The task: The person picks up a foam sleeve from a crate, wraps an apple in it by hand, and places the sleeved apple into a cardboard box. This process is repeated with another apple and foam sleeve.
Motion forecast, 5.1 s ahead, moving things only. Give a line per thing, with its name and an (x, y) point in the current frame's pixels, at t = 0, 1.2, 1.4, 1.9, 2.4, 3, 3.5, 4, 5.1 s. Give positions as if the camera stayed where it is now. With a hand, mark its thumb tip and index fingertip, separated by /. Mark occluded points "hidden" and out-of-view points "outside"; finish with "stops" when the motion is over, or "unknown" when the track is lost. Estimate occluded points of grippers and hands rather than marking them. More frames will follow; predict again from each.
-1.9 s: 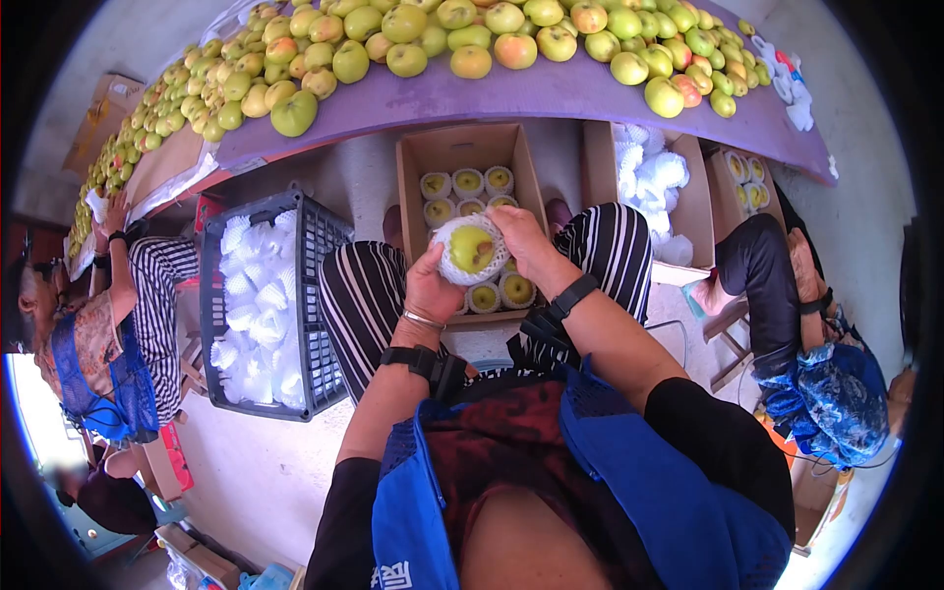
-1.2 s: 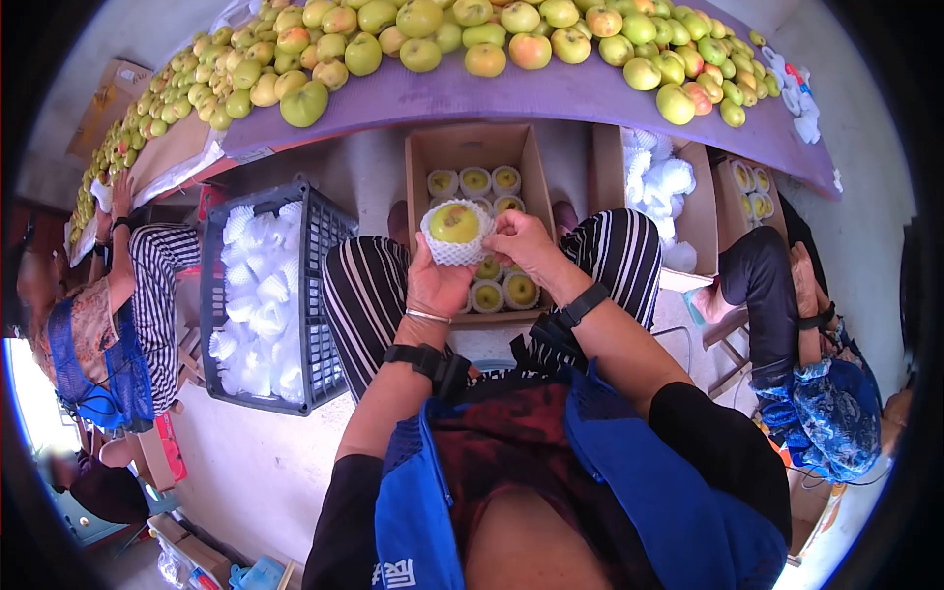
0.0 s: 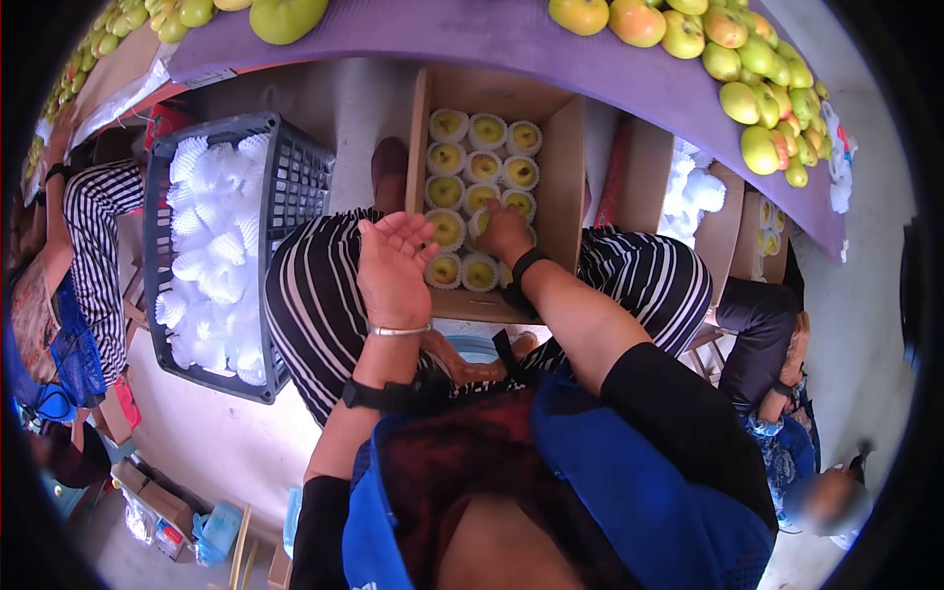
white foam net sleeve: hidden hidden hidden hidden hidden hidden hidden (327, 268) (514, 245)
left hand: (360, 222)/(403, 218) (389, 215)/(427, 215) (389, 215)/(427, 216) unknown
right hand: (482, 240)/(491, 206) (472, 251)/(484, 208) (474, 241)/(486, 211) (476, 240)/(485, 210) (484, 174)/(496, 156) (520, 200)/(526, 197) (523, 199)/(530, 186) (522, 317)/(510, 301) (550, 218)/(534, 207)

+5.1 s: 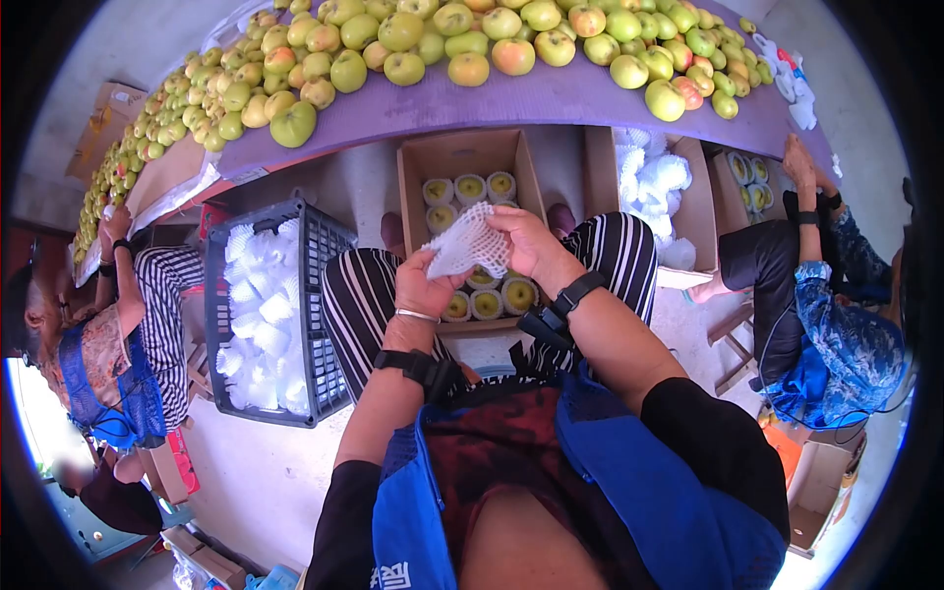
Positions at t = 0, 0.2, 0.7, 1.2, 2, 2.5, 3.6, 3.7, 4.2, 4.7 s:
white foam net sleeve: (469, 243) (465, 236) (447, 251) (444, 254) hidden hidden (471, 250) (467, 253) (458, 252) (460, 254)
left hand: (429, 249)/(446, 234) (422, 240)/(450, 220) (431, 242)/(433, 228) (439, 243)/(448, 233) (423, 234)/(440, 263) (464, 245)/(462, 279) (460, 251)/(457, 242) (453, 250)/(452, 245) (426, 241)/(435, 240) (428, 245)/(436, 241)
right hand: (488, 217)/(475, 212) (491, 216)/(479, 208) (476, 232)/(482, 206) (456, 297)/(453, 284) (447, 287)/(456, 280) (445, 281)/(450, 278) (483, 265)/(485, 260) (481, 265)/(483, 261) (616, 108)/(639, 98) (663, 99)/(676, 92)

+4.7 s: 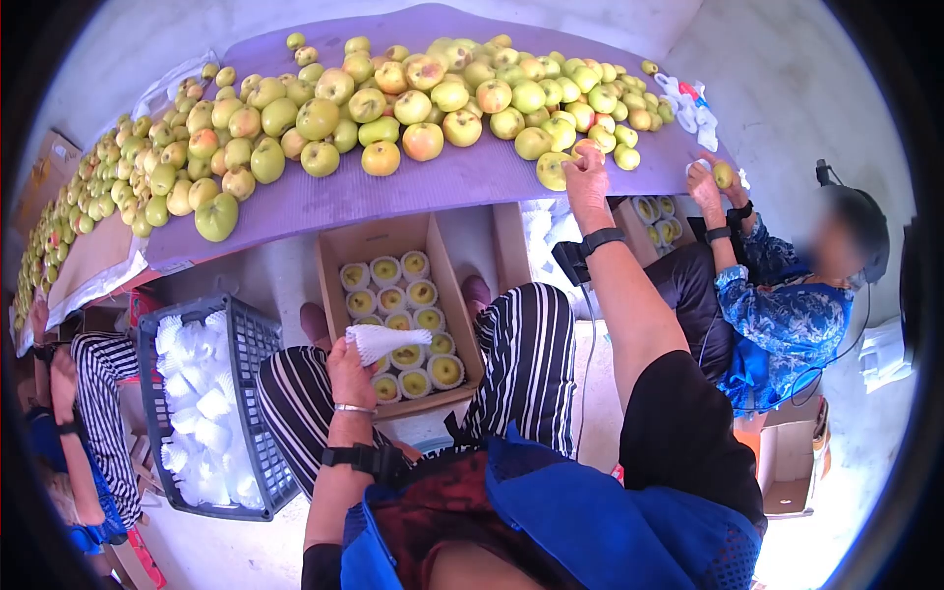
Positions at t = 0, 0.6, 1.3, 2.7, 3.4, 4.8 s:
white foam net sleeve: (385, 342) (386, 339) (385, 334) (372, 330) (381, 322) (390, 331)
yellow-green apple: (555, 170) (507, 173) (456, 169) (398, 335) (404, 321) (393, 335)
left hand: (354, 336)/(361, 331) (357, 334)/(362, 329) (360, 330)/(363, 327) (367, 330)/(367, 331) (385, 337)/(380, 338) (387, 342)/(372, 322)
right hand: (564, 164)/(576, 154) (498, 189)/(519, 152) (449, 191)/(461, 148) (400, 350)/(391, 326) (399, 350)/(405, 302) (416, 322)/(413, 314)

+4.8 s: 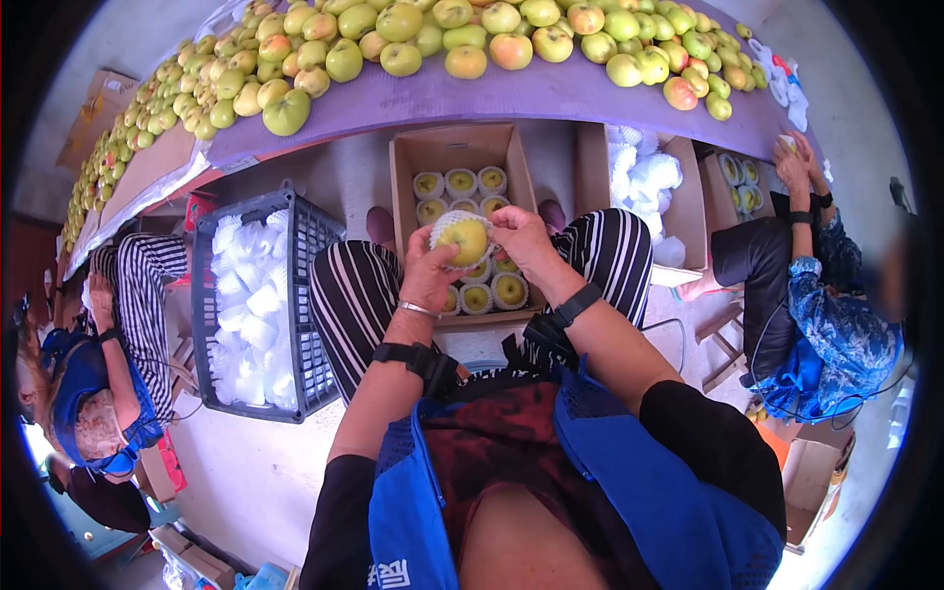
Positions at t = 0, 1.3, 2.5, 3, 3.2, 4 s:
white foam net sleeve: (459, 236) (460, 234) (462, 236) (449, 213) (430, 215) (475, 247)
yellow-green apple: (462, 242) (450, 240) (462, 237) (446, 216) (427, 212) (481, 247)
left hand: (454, 247)/(441, 225) (441, 234)/(447, 214) (467, 235)/(455, 220) (418, 221)/(445, 210) (396, 220)/(422, 201) (456, 231)/(471, 215)
right hand: (487, 231)/(486, 223) (498, 205)/(497, 206) (483, 215)/(477, 199) (448, 262)/(446, 251) (456, 265)/(454, 254) (491, 205)/(486, 213)

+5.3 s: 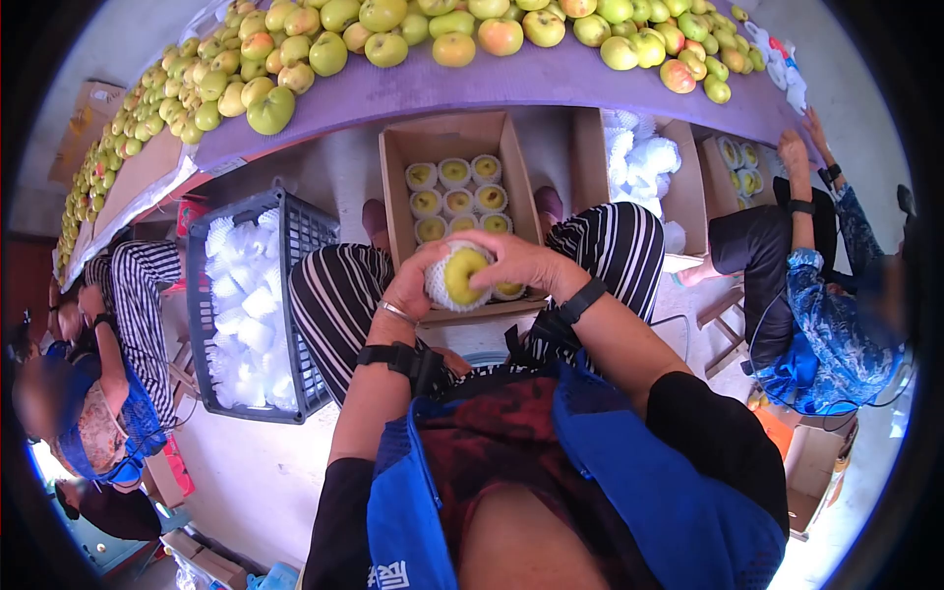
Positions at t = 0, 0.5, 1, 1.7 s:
white foam net sleeve: (459, 276) (467, 182) (490, 205) (501, 247)
yellow-green apple: (465, 276) (471, 180) (490, 205) (501, 247)
left hand: (438, 242)/(461, 239) (383, 227)/(408, 236) (377, 233)/(392, 234) (388, 229)/(401, 229)
right hand: (474, 270)/(454, 235) (478, 183)/(464, 163) (488, 208)/(488, 188) (503, 243)/(494, 234)

